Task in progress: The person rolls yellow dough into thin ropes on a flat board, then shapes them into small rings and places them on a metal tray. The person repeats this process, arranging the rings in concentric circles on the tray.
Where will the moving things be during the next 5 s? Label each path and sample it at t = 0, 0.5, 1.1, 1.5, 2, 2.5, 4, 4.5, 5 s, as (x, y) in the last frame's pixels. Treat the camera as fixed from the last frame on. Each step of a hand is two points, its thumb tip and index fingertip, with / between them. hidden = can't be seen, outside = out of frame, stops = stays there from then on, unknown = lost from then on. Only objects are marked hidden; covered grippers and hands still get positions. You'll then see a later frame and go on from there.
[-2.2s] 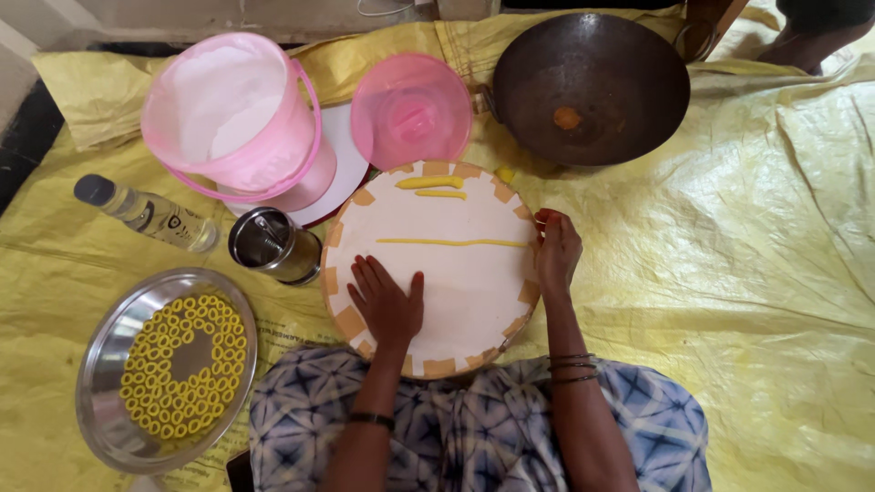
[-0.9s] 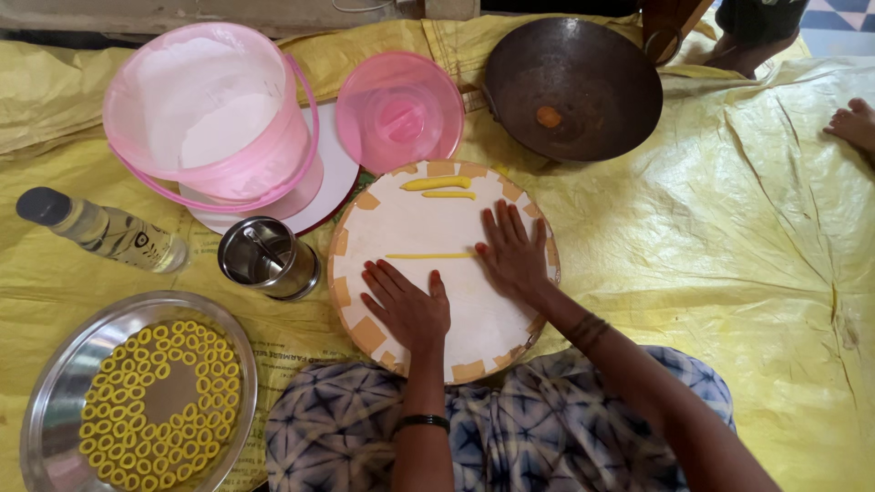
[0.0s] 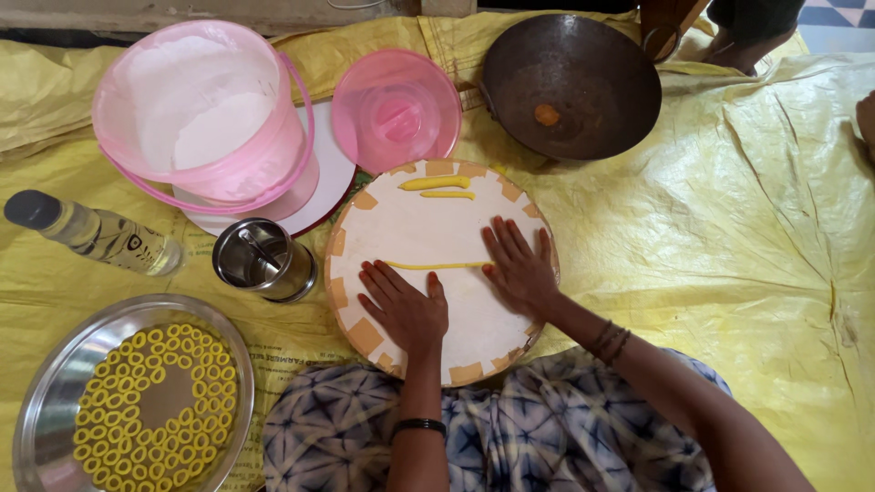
long thin yellow dough rope: (462, 265) (460, 239) (463, 230) (464, 245) (465, 248) (466, 247) (462, 273) (459, 273) (463, 248)
left hand: (430, 274)/(375, 261) (432, 276)/(375, 262) (433, 275)/(377, 262) (432, 275)/(375, 262) (436, 274)/(378, 263) (410, 282)/(373, 256) (376, 259)/(350, 245) (356, 255)/(355, 243) (354, 254)/(355, 243)
right hand: (486, 267)/(488, 229) (483, 217)/(492, 182) (487, 194)/(501, 163) (454, 234)/(469, 197) (459, 242)/(459, 214) (464, 213)/(464, 192) (392, 270)/(390, 231) (383, 274)/(378, 235) (378, 215)/(375, 181)

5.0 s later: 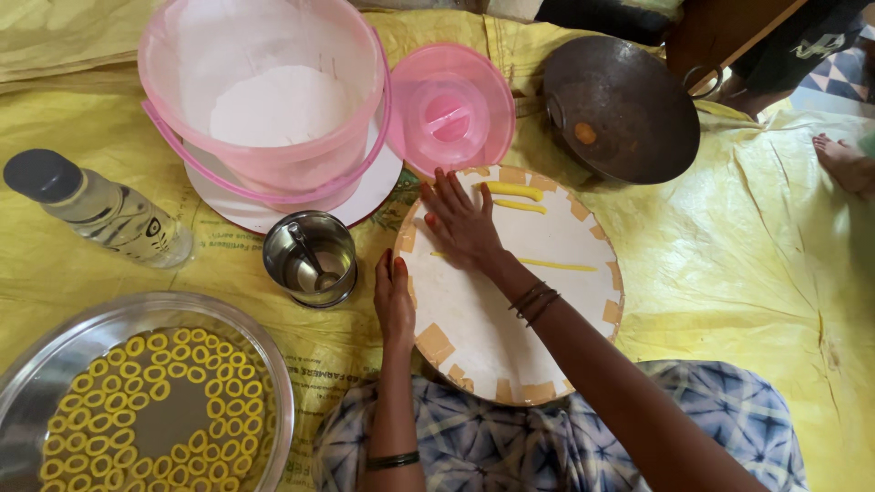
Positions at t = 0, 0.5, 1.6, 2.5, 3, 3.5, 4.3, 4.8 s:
long thin yellow dough rope: (513, 261) (514, 282) (521, 260) (523, 272) (524, 251) (522, 287) (534, 289) (526, 264)
left hand: (397, 259)/(389, 247) (386, 261)/(384, 253) (383, 267)/(393, 252) (386, 265)/(394, 251) (386, 265)/(395, 251) (431, 275)/(393, 249) (494, 308)/(437, 245) (492, 309)/(449, 242)
right hand: (424, 220)/(422, 183) (416, 273)/(408, 233) (505, 252)/(499, 213) (533, 255)/(540, 217) (546, 208)/(557, 177) (572, 282)/(575, 247) (584, 287)/(586, 250) (576, 208)/(587, 177)

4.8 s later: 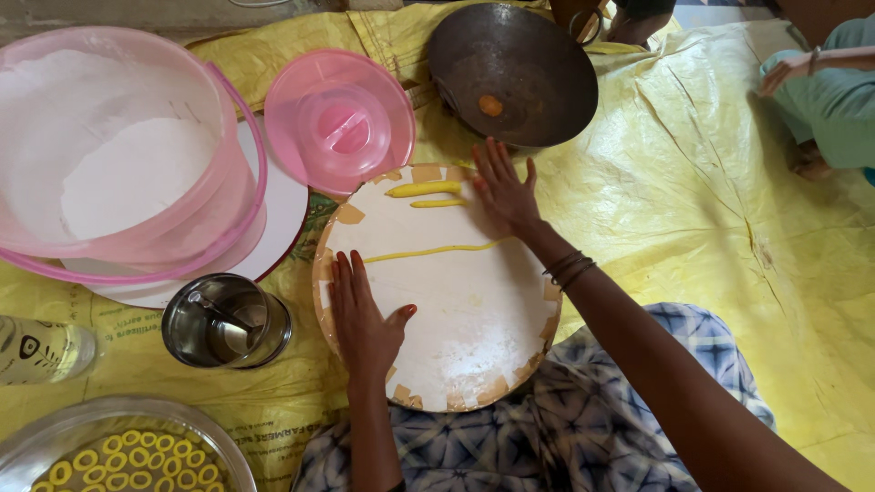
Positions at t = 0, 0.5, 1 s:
long thin yellow dough rope: (446, 249) (452, 272) (453, 279)
right hand: (476, 180)/(479, 147) (481, 235)/(481, 196) (482, 248)/(480, 208)

